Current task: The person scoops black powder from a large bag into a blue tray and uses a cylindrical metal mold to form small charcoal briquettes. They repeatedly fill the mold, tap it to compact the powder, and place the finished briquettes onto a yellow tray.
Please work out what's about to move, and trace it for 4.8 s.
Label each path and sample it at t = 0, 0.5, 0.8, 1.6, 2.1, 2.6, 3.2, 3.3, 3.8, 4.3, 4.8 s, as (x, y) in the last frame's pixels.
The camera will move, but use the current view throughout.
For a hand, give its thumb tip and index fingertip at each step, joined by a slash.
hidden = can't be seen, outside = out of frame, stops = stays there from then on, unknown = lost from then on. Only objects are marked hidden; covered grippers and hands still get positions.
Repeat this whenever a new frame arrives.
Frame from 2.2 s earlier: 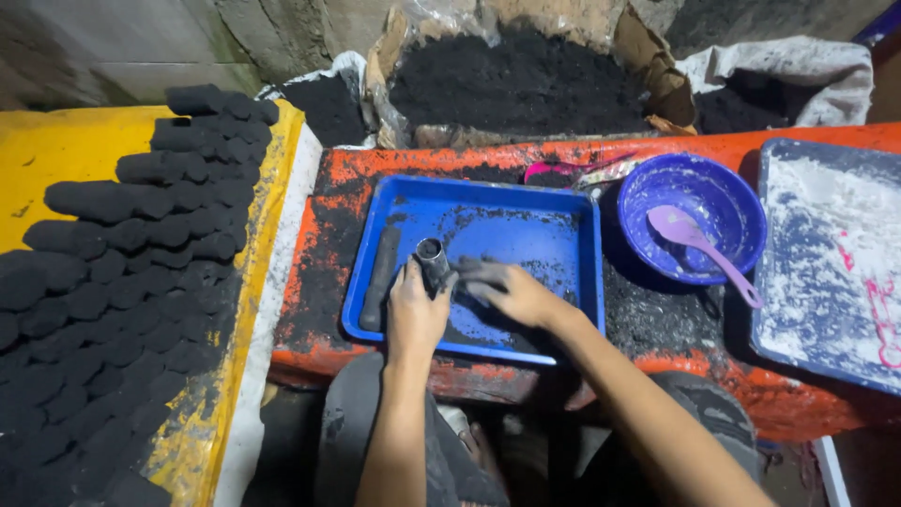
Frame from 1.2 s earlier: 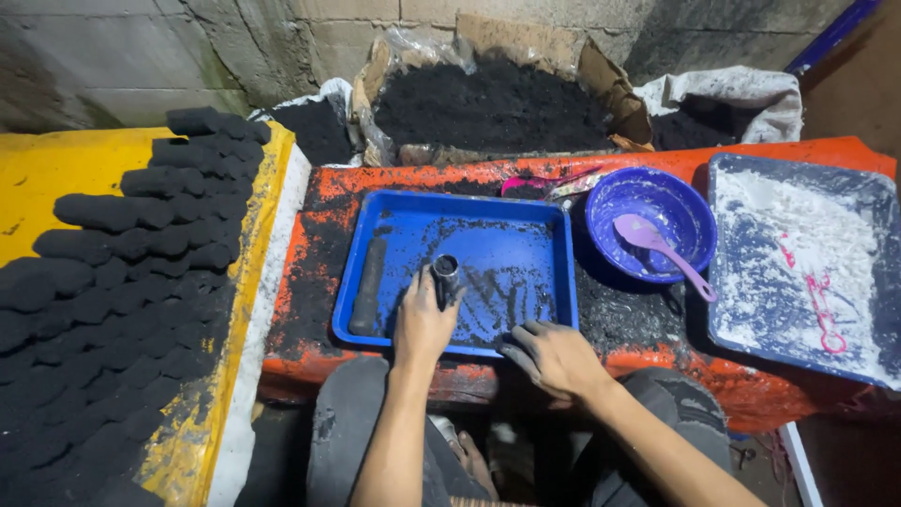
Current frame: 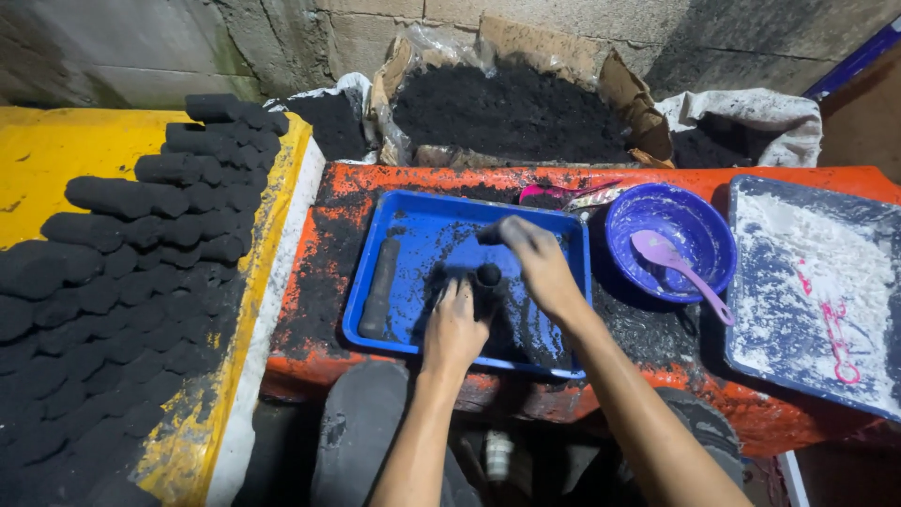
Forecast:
dark tamping rod: (380, 287) (380, 287) (380, 287) (380, 287) (380, 287) (387, 257) (386, 255) (396, 258) (387, 251) (507, 221) (540, 278)
left hand: (487, 308)/(468, 276) (489, 305)/(479, 287) (474, 309)/(476, 300) (499, 315)/(485, 305) (476, 312)/(467, 300) (405, 298)/(383, 269) (398, 302)/(381, 264) (392, 296)/(381, 264) (395, 280)/(359, 258) (505, 264)/(469, 245) (495, 317)/(479, 267)
right hand: (497, 220)/(478, 233) (467, 287)/(486, 287) (474, 301)/(493, 299) (478, 301)/(498, 306) (451, 299)/(481, 294) (472, 290)/(502, 287) (478, 294)/(480, 277) (483, 289)/(484, 276) (501, 296)/(494, 258) (504, 290)/(526, 221) (562, 304)/(545, 264)

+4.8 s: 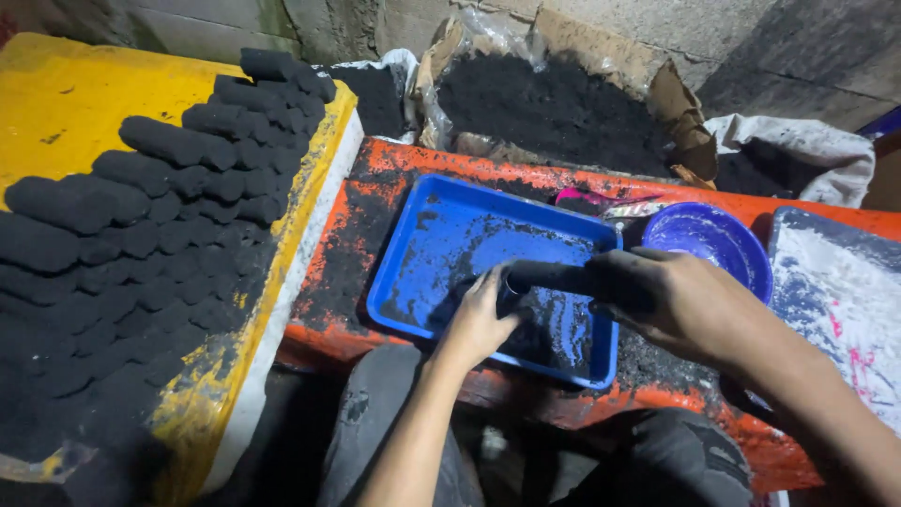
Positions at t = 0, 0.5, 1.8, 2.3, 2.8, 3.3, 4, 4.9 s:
cylindrical metal mold: (512, 292) (506, 291) (532, 280) (524, 277) (520, 261) (542, 253) (522, 288) (512, 288)
dark tamping rod: (577, 279) (541, 265) (550, 264) (551, 270) (547, 241) (600, 302) (550, 354) (548, 354)
left hand: (523, 313)/(513, 260) (519, 303)/(512, 274) (529, 278)/(528, 285) (526, 282)/(523, 289) (542, 294)/(513, 247) (520, 246)/(499, 221) (512, 243)/(507, 243) (517, 265)/(520, 267)
right hand: (605, 308)/(590, 266) (560, 278)/(573, 274) (552, 278)/(564, 269) (563, 277)/(559, 281) (562, 255)/(565, 244) (611, 311)/(609, 296) (547, 365)/(540, 364) (543, 359)/(544, 346)

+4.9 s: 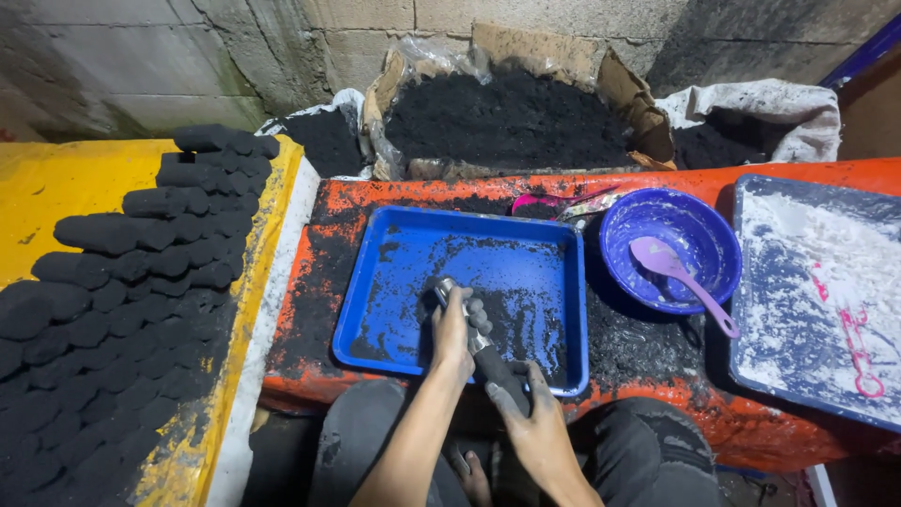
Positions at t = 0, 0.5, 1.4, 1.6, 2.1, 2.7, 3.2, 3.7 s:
cylindrical metal mold: (462, 314) (464, 317) (483, 294) (486, 282) (495, 331) stops
dark tamping rod: (500, 377) (500, 375) (509, 360) (470, 372) (390, 338) (394, 337) hidden hidden
charcoal briquette: hidden (442, 276) (466, 244) (495, 234) (544, 330) (550, 330) stops
left hand: (466, 290)/(470, 291) (469, 291)/(476, 292) (498, 290)/(497, 295) (507, 305)/(495, 309) (473, 348)/(484, 313) stops
right hand: (492, 384)/(498, 368) (489, 376)/(501, 350) (496, 349)/(501, 323) (547, 330)/(530, 319) (557, 305)/(544, 295) (533, 330)/(530, 318) stops

